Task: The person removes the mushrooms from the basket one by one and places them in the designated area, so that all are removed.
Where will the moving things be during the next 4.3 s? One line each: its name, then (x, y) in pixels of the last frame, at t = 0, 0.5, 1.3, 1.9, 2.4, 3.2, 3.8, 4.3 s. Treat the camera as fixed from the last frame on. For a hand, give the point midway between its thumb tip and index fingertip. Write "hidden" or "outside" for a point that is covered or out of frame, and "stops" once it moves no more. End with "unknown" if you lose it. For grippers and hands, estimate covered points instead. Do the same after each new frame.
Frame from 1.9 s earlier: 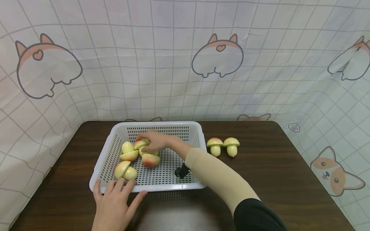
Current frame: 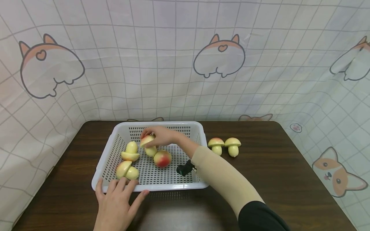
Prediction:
yellow toy mushroom with red-tipped cap: (149, 144) (155, 139) (166, 135) (177, 136) (184, 135) (196, 134) (208, 135) (218, 136)
right hand: (144, 142) (151, 136) (162, 133) (172, 134) (179, 132) (191, 131) (202, 132) (213, 133)

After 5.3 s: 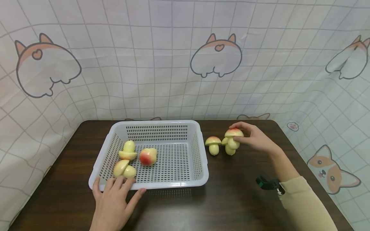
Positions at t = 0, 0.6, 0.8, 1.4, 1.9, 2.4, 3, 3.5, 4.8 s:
yellow toy mushroom with red-tipped cap: (234, 137) (244, 139) (246, 139) (248, 143) stops
right hand: (229, 133) (238, 134) (241, 135) (242, 137) (241, 139) (242, 138) (242, 139) (243, 139) (240, 121)

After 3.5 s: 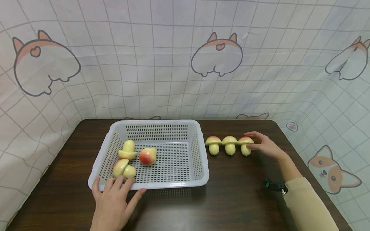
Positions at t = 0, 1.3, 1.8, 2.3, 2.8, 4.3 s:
right hand: (243, 138) (241, 121) (226, 117) (208, 118) (190, 120) (152, 139)

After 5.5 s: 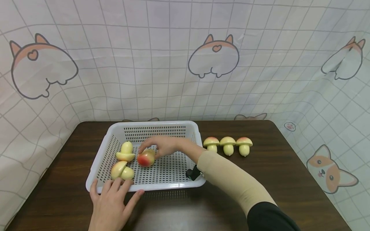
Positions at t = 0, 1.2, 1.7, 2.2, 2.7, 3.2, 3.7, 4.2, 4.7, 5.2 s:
yellow toy mushroom with red-tipped cap: (146, 158) (153, 156) (156, 156) (155, 153) (154, 150) (156, 144) (166, 139) (179, 140) (187, 141) (195, 140)
right hand: (149, 154) (148, 150) (151, 154) (149, 151) (148, 148) (150, 142) (160, 138) (172, 138) (180, 139) (189, 138)

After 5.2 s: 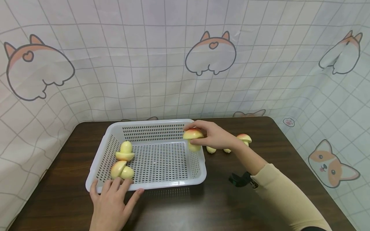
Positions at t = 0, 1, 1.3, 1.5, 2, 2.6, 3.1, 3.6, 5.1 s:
yellow toy mushroom with red-tipped cap: (194, 138) (214, 144) (217, 148) (218, 152) (218, 159) (217, 163) (217, 160) (215, 160) (213, 157)
right hand: (187, 136) (208, 140) (210, 144) (211, 148) (211, 155) (211, 157) (214, 155) (213, 154) (211, 136)

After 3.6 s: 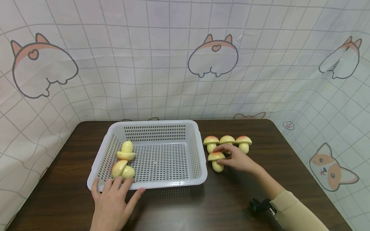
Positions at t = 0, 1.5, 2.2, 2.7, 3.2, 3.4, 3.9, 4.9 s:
right hand: (214, 155) (212, 137) (190, 133) (171, 136) (156, 141) (151, 143) (139, 148) (129, 149)

